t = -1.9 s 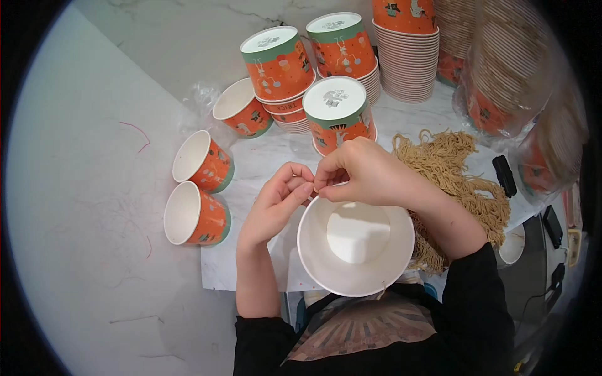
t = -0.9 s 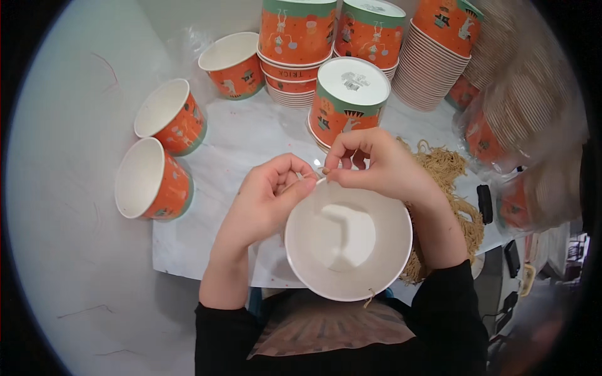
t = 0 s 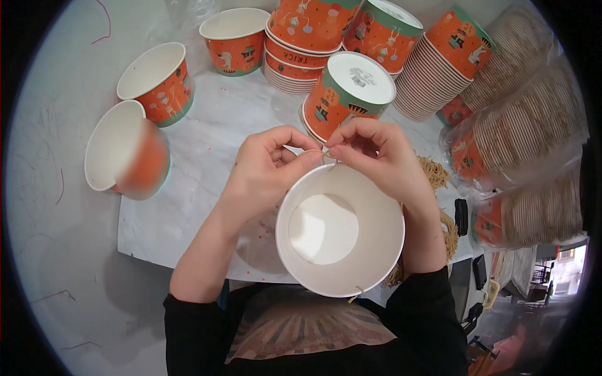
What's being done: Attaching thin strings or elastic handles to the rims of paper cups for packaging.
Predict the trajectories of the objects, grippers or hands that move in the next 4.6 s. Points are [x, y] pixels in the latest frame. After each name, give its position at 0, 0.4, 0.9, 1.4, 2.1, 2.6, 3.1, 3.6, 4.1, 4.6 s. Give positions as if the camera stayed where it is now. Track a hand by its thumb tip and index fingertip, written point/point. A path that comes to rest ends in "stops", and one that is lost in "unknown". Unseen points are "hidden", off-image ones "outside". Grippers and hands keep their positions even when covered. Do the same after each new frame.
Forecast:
tan twine string: [324, 152] [322, 155] [322, 166] [317, 175] [315, 173] [313, 168] [312, 165] [313, 171] [314, 167] [326, 154]
left hand: [315, 154]/[315, 153] [316, 157]/[313, 153] [312, 168]/[321, 160] [302, 167]/[308, 168] [306, 164]/[310, 168] [305, 158]/[309, 165] [312, 151]/[311, 163] [307, 168]/[306, 170] [310, 165]/[313, 164] [320, 154]/[322, 152]
right hand: [336, 154]/[335, 150] [333, 160]/[333, 152] [337, 168]/[341, 155] [333, 176]/[333, 166] [332, 179]/[332, 166] [323, 181]/[333, 169] [326, 175]/[334, 165] [326, 177]/[329, 167] [329, 177]/[331, 168] [334, 158]/[336, 151]

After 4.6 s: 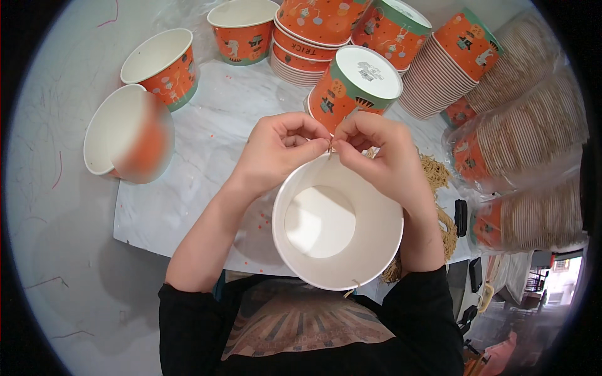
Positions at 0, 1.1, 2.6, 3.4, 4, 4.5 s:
orange paper cup: [336, 222] [336, 220] [332, 223] [322, 229] [315, 236] [314, 236]
tan twine string: [331, 145] [330, 144] [327, 147] [311, 154] [312, 160] [315, 159]
left hand: [325, 145]/[327, 143] [324, 142]/[323, 137] [320, 142]/[318, 147] [300, 146]/[299, 144] [301, 149]/[301, 149] [306, 139]/[305, 142]
right hand: [340, 149]/[342, 142] [334, 142]/[336, 146] [332, 150]/[338, 147] [329, 163]/[329, 157] [328, 167]/[329, 165] [314, 148]/[313, 153]

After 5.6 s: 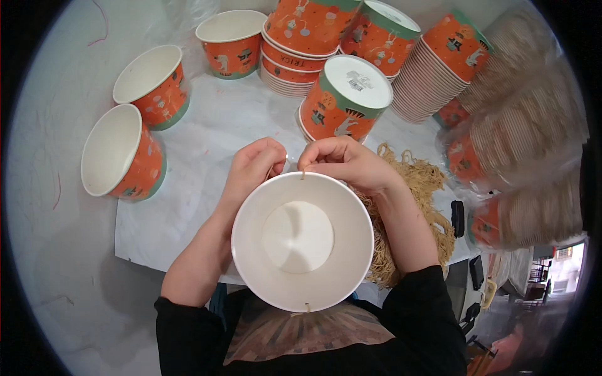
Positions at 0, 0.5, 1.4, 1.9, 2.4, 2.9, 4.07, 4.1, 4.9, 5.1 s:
orange paper cup: [302, 241] [291, 226] [365, 49] [348, 73] [345, 100] [357, 102] stops
orange paper cup: [123, 153] [123, 153] [123, 153] [123, 153] [123, 153] [132, 160] [285, 151] stops
tan twine string: [303, 173] [315, 157] [346, 117] [329, 127] [333, 154] [352, 160] [352, 160] [352, 160] [352, 160] hidden
tan twine string: hidden hidden hidden hidden hidden [367, 177] [303, 235] [295, 239] [208, 285] [306, 235]
left hand: [279, 153]/[283, 163] [279, 152]/[284, 161] [276, 74]/[290, 67] [303, 115]/[294, 91] [244, 163]/[236, 136] [140, 180]/[134, 158] [294, 239]/[290, 211] [289, 243]/[284, 218] [201, 279]/[206, 285] [213, 220]/[227, 189]
right hand: [309, 171]/[304, 174] [359, 234]/[349, 218] [369, 118]/[425, 51] [354, 106]/[386, 70] [357, 130]/[374, 102] [375, 176]/[379, 169] [335, 224]/[338, 213] [326, 238]/[329, 226] [236, 302]/[242, 295] [328, 243]/[337, 231]

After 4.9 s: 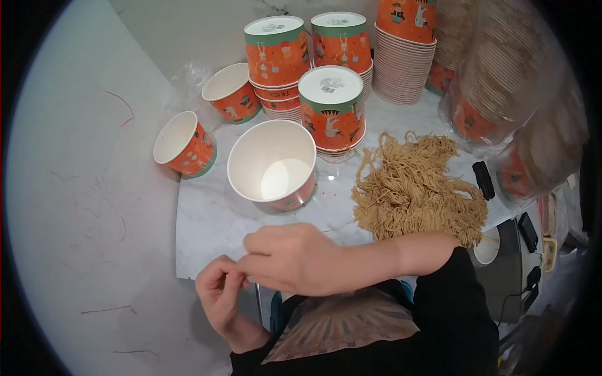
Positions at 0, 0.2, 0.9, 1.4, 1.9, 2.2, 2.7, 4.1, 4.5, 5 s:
orange paper cup: [274, 165] [274, 165] [302, 177] [292, 176] [291, 177] [294, 187] [286, 201] [344, 245] [343, 242] [332, 231]
tan twine string: [237, 268] [277, 207] [291, 192] [294, 187] [297, 189] [291, 190] [303, 179] [293, 202] [269, 170] [291, 178]
left hand: [236, 269]/[241, 274] [243, 226]/[245, 199] [276, 189]/[274, 168] [272, 195]/[277, 172] [279, 196]/[281, 172] [283, 194]/[288, 179] [271, 198]/[268, 195] [282, 182]/[303, 191] [241, 159]/[241, 129] [283, 176]/[291, 153]
right hand: [253, 274]/[255, 267] [297, 212]/[299, 201] [306, 194]/[305, 185] [308, 195]/[313, 184] [308, 194]/[310, 184] [305, 194]/[306, 185] [333, 176]/[329, 167] [312, 199]/[302, 197] [312, 194]/[302, 194] [307, 177]/[301, 173]

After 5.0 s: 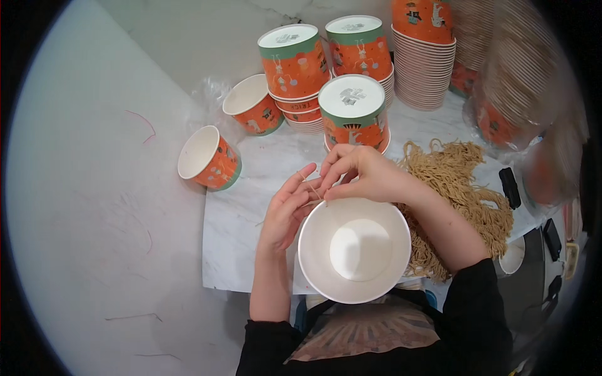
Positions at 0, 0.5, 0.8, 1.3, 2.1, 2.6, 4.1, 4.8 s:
orange paper cup: [355, 248] [356, 249] [358, 247] [357, 250] [353, 252] [352, 256] [350, 263] [350, 261]
tan twine string: [314, 195] [315, 193] [312, 194] [311, 197] [308, 207] [303, 202] [315, 208] [312, 208]
left hand: [306, 192]/[314, 168] [311, 195]/[316, 183] [308, 195]/[310, 185] [312, 203]/[311, 196] [302, 199]/[303, 202] [299, 198]/[300, 202] [307, 201]/[310, 201] [310, 204]/[307, 196]
right hand: [329, 194]/[324, 191] [333, 183]/[328, 179] [325, 189]/[324, 185] [319, 196]/[318, 194] [318, 207]/[318, 202] [319, 212]/[316, 205] [319, 218]/[324, 205] [325, 212]/[325, 201]

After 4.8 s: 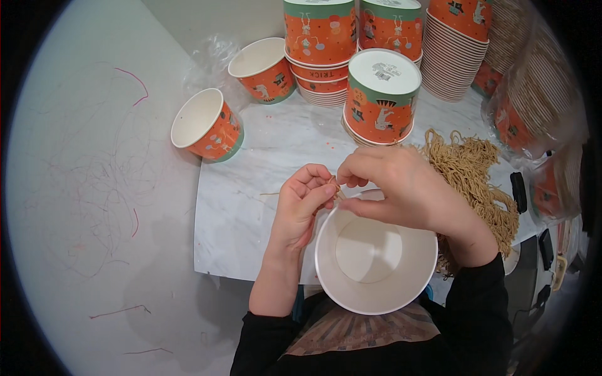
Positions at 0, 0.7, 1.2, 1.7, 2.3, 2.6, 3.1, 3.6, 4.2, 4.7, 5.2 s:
orange paper cup: [376, 254] [375, 253] [376, 253] [371, 244] [370, 245] [371, 244] [369, 245] [370, 244] [369, 242] [370, 244] [366, 242]
tan twine string: [337, 190] [336, 188] [336, 194] [340, 179] [339, 177] [338, 180] [334, 177] [331, 178] [337, 181] [341, 180] [331, 178]
left hand: [332, 185]/[328, 176] [332, 192]/[327, 178] [335, 192]/[338, 181] [330, 177]/[331, 170] [332, 175]/[332, 169] [333, 174]/[332, 167] [325, 178]/[333, 179] stops
right hand: [354, 196]/[356, 184] [354, 195]/[354, 185] [356, 195]/[350, 186] [348, 169]/[349, 163] [344, 172]/[349, 166] [346, 174]/[351, 167] [345, 172]/[350, 172] [347, 179]/[354, 172] [354, 177]/[362, 173] [359, 178]/[366, 174] [343, 181]/[351, 176]

